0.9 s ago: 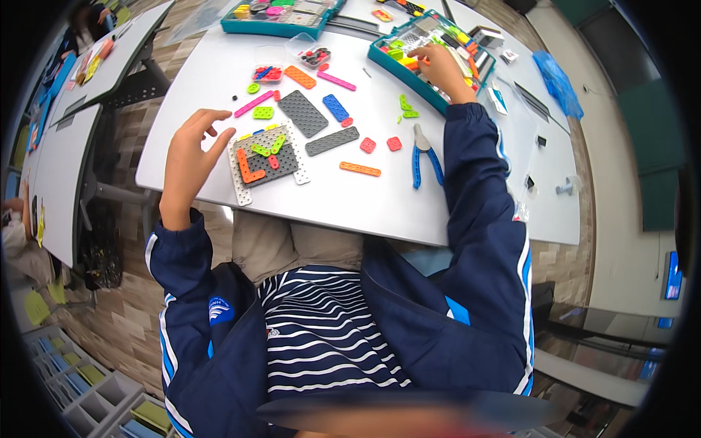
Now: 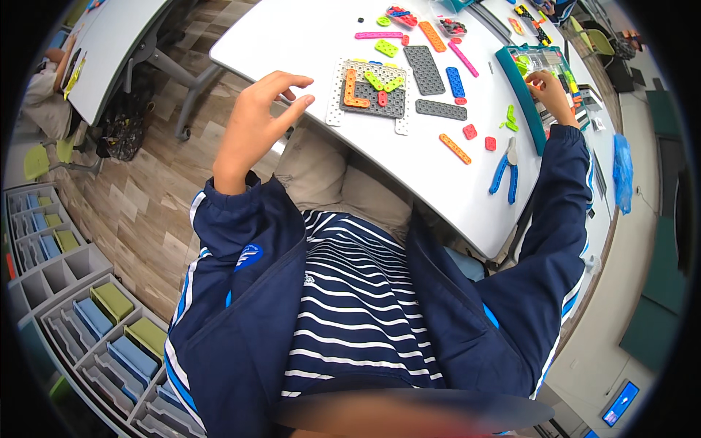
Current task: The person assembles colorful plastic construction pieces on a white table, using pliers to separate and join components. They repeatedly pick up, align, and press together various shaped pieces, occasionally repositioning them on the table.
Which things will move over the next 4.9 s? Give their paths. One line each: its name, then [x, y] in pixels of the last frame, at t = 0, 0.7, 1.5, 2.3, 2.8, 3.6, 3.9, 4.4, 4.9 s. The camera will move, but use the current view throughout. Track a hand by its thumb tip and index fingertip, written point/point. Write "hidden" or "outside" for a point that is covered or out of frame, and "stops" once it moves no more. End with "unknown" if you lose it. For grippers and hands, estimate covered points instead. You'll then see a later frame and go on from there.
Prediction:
yellow perforated plate: hidden hidden [545, 82] [471, 130] [469, 137] [456, 130] stops
blue perforated plate: [455, 82] [455, 82] [455, 82] [456, 85] [437, 36] [354, 119] [353, 128] [355, 111] [353, 110]
gray plate assembly with orange and green pieces: [372, 89] [372, 89] [372, 89] [372, 89] [372, 89] [372, 89] [374, 87] [329, 47] [308, 55]
left hand: [311, 99]/[311, 82] [315, 110]/[315, 94] [312, 109]/[313, 95] [440, 82]/[458, 79] [422, 40]/[421, 25] [361, 141]/[342, 110] [360, 102]/[374, 49] [322, 64]/[304, 6] [304, 71]/[283, 26]
right hand: [527, 87]/[528, 81] [527, 84]/[522, 73] [549, 84]/[551, 75] [476, 144]/[479, 134] [473, 152]/[477, 137] [377, 170]/[380, 145] [356, 167]/[355, 137] [351, 162]/[354, 125] [351, 164]/[352, 129]

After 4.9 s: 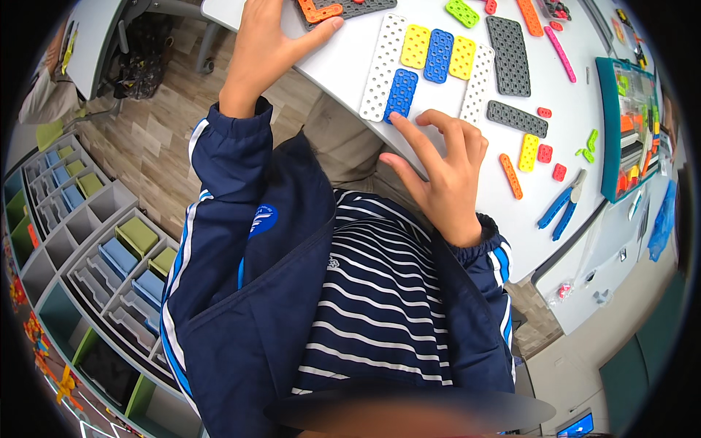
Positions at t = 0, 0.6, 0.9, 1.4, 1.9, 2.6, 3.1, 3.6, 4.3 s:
yellow perforated plate: [528, 152] [528, 152] [528, 152] [528, 152] [528, 152] [527, 141] [556, 151] [560, 161] [558, 149]
left hand: [335, 25]/outside [392, 128]/[407, 27] [395, 126]/[410, 31] [404, 123]/[423, 48] [402, 128]/[415, 39] [406, 101]/[408, 50] [406, 109]/[414, 60] [398, 100]/[402, 54] [395, 111]/[405, 63]
right hand: [389, 160]/[396, 119] [425, 139]/[452, 95] [422, 140]/[448, 98] [411, 151]/[433, 104] [427, 134]/[448, 96] [519, 148]/[538, 138] [547, 150]/[564, 147] [550, 155]/[566, 157] [551, 144]/[564, 144]

